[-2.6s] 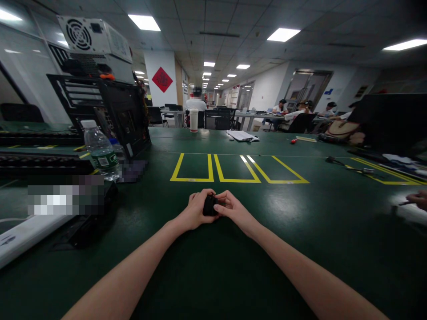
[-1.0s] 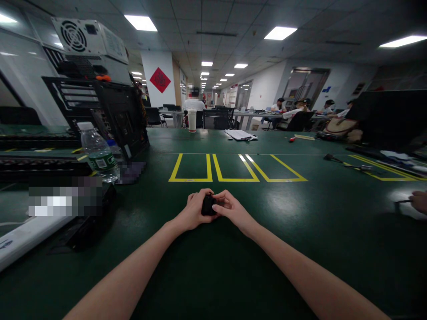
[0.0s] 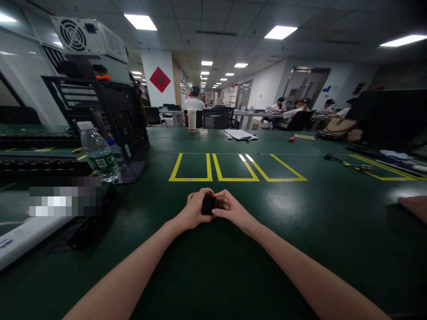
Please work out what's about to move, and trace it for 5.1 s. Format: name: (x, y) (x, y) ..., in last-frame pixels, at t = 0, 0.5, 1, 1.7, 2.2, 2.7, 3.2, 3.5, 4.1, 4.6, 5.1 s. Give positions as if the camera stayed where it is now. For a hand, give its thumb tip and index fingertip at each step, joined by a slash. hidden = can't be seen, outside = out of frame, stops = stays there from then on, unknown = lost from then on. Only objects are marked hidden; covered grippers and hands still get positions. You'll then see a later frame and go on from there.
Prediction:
right hand: (215, 211)/(215, 199) (217, 207)/(215, 198) (213, 202)/(210, 198) (215, 202)/(213, 199) (214, 203)/(213, 201) (214, 205)/(212, 200) (213, 204)/(211, 200) (214, 203)/(212, 200) (214, 204)/(213, 200) (214, 203)/(213, 200) (212, 207)/(212, 199)

